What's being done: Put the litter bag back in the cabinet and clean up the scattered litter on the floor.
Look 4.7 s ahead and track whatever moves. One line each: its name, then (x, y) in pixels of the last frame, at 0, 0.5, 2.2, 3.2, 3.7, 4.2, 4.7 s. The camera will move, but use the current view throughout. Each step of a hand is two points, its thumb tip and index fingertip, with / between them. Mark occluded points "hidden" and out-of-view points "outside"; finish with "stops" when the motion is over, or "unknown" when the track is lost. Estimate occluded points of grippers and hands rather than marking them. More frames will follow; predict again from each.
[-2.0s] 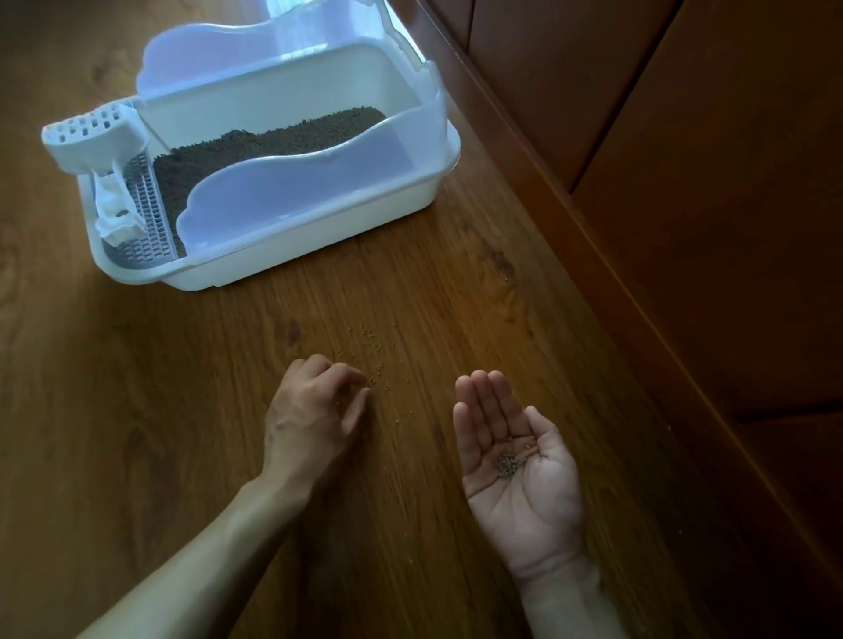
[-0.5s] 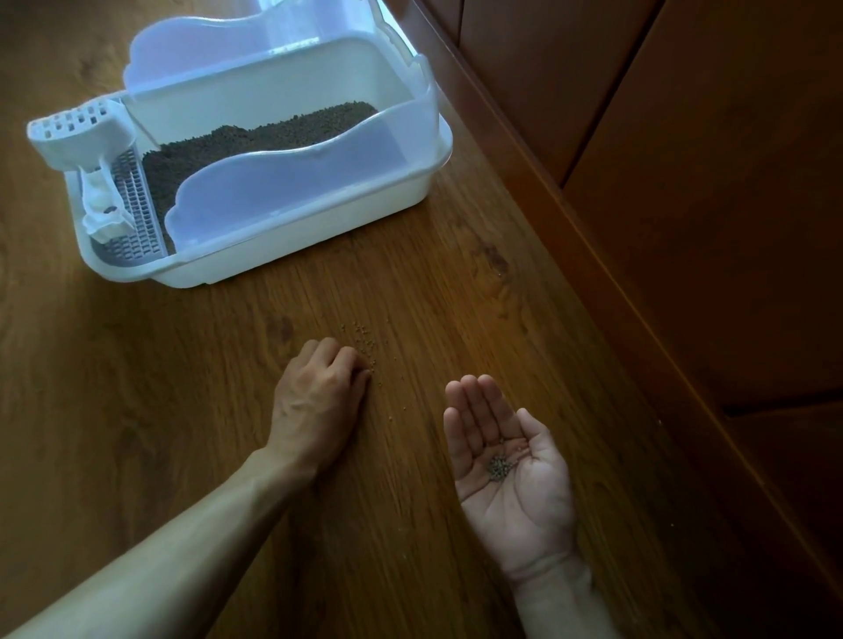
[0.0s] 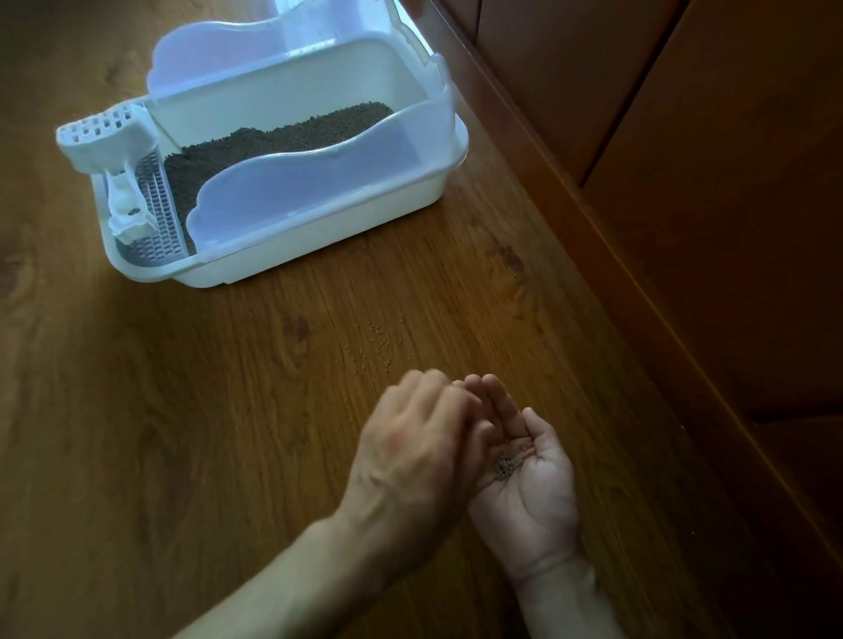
small pile of grey litter granules: (506, 466) (519, 469) (512, 468) (513, 472) (520, 473) (523, 470) (525, 467)
left hand: (489, 414)/(478, 417) (423, 376)/(424, 386) (414, 398)/(415, 397) (382, 378)/(374, 375) (399, 381)/(386, 376) unknown
right hand: (515, 409)/(473, 392) (552, 465)/(501, 443) (524, 408)/(482, 385) (526, 412)/(485, 390) (534, 413)/(492, 389) unknown

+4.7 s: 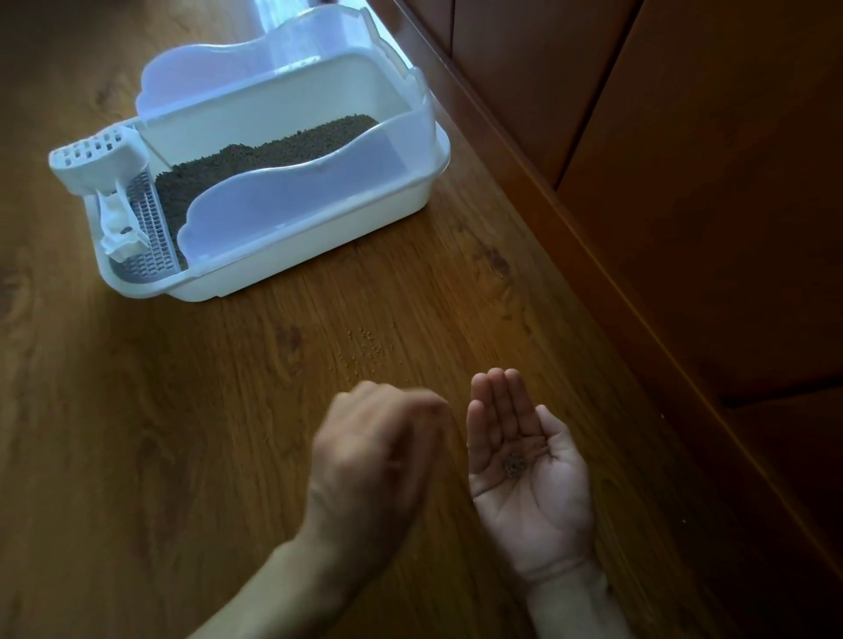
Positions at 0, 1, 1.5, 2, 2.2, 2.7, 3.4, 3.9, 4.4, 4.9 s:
small pile of grey litter granules: (515, 462) (515, 469) (514, 470) (525, 465) (528, 465) (514, 454) (495, 439) (483, 430) (481, 431) (489, 432)
left hand: (438, 420)/(444, 416) (410, 410)/(405, 413) (493, 441)/(481, 446) (423, 372)/(423, 367) (350, 344)/(347, 329) (352, 331)/(346, 329) (477, 420)/(478, 413) (365, 331)/(366, 324) (372, 331)/(368, 327) (373, 319)/(370, 321)
right hand: (525, 408)/(484, 384) (532, 412)/(491, 387) (528, 414)/(491, 386) (545, 410)/(514, 383) (545, 407)/(514, 381) (529, 399)/(497, 375) (480, 376)/(443, 354) (491, 383)/(451, 357) (492, 383)/(458, 358) (500, 381)/(463, 358)

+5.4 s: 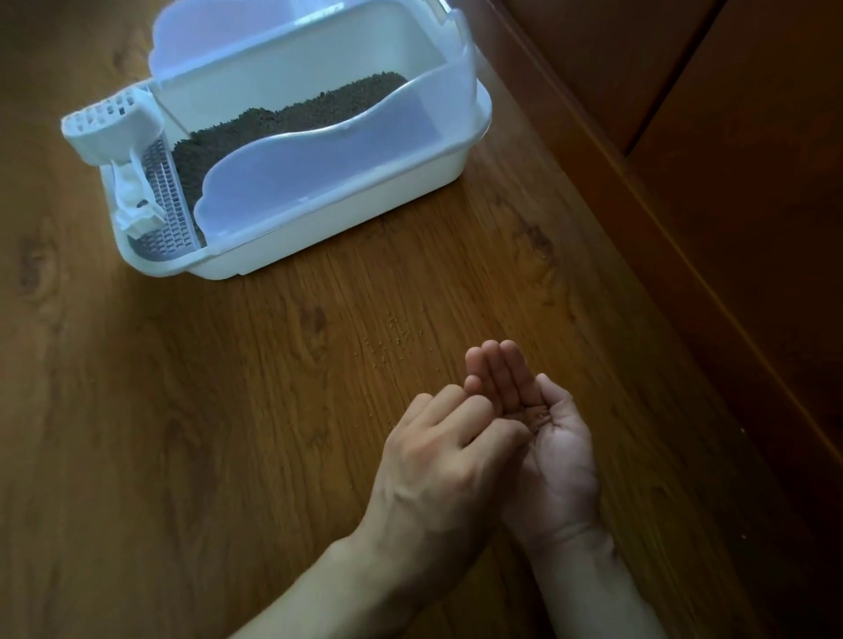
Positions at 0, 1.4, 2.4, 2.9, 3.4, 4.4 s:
small pile of grey litter granules: hidden (521, 468) (529, 463) (538, 455) (548, 446) (527, 449)
left hand: (519, 436)/(518, 439) (380, 357)/(373, 353) (380, 321)/(374, 323) (555, 453)/(538, 448) (399, 350)/(400, 345) (394, 309)/(385, 303)
right hand: (528, 382)/(490, 360) (533, 402)/(488, 380) (541, 398)/(500, 376) (541, 401)/(494, 377) (561, 386)/(519, 359) (539, 392)/(495, 369)

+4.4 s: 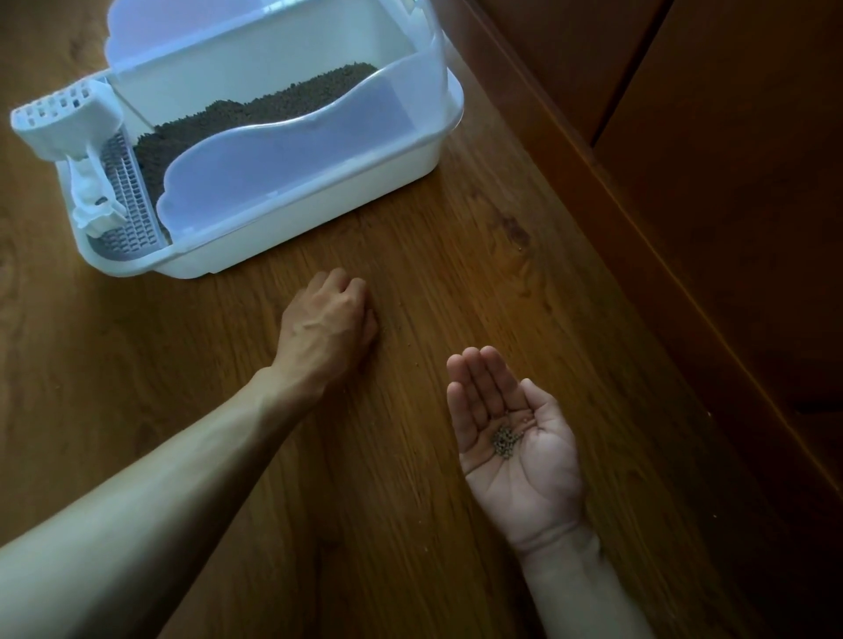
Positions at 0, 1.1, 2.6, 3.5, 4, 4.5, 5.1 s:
small pile of grey litter granules: (504, 440) (487, 429) (504, 447) stops
left hand: (371, 303)/(362, 298) (384, 316)/(387, 307) (374, 327)/(378, 321) (377, 329)/(366, 324) (495, 406)/(484, 400) (410, 323)/(411, 321) (400, 325)/(392, 331)
right hand: (516, 382)/(471, 361) (499, 370)/(450, 349) (519, 380)/(472, 363) (514, 378)/(466, 360) (518, 385)/(475, 364) stops

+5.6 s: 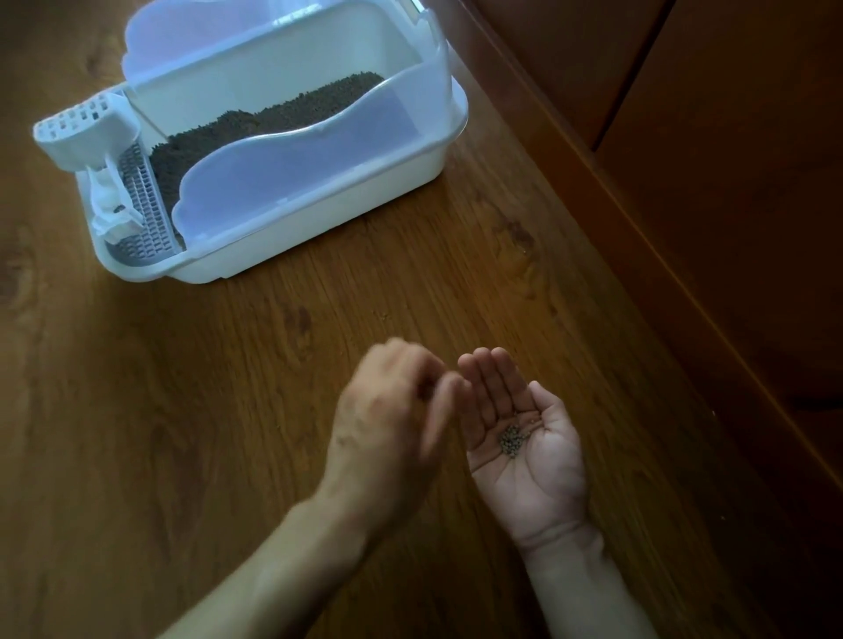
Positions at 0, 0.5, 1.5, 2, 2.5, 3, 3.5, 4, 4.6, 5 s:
small pile of grey litter granules: (511, 440) (517, 444) (517, 460) (521, 459) (525, 459) (532, 456) (523, 447) (515, 436) (506, 438) (501, 438)
left hand: (453, 379)/(445, 386) (381, 394)/(385, 387) (428, 416)/(428, 430) unknown
right hand: (524, 384)/(479, 361) (528, 387)/(485, 364) (531, 398)/(487, 375) (629, 563)/(593, 544) (608, 426)/(559, 403) (545, 394)/(500, 369) (534, 388)/(493, 365) (528, 380)/(488, 357) (519, 385)/(478, 365) (504, 375)/(463, 358)

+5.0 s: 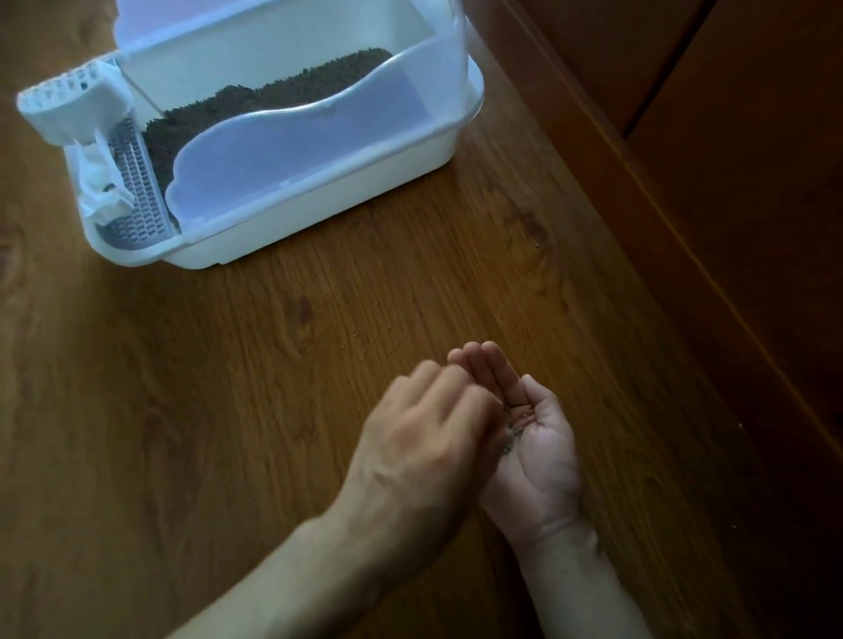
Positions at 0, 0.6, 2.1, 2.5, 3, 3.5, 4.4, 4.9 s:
small pile of grey litter granules: (508, 441) (525, 446) (532, 447) (533, 449) (529, 449) (531, 451) (538, 455) (536, 458)
left hand: (506, 419)/(490, 421) (379, 319)/(382, 309) (379, 346)/(377, 337) (390, 350)/(386, 346) (394, 340)/(388, 339) (405, 331)/(395, 330) (410, 299)/(407, 304) unknown
right hand: (513, 376)/(471, 357) (539, 384)/(501, 358) (548, 386)/(503, 360) (545, 388)/(498, 363) (541, 388)/(496, 366) (544, 391)/(501, 368) (551, 388)/(509, 366) unknown

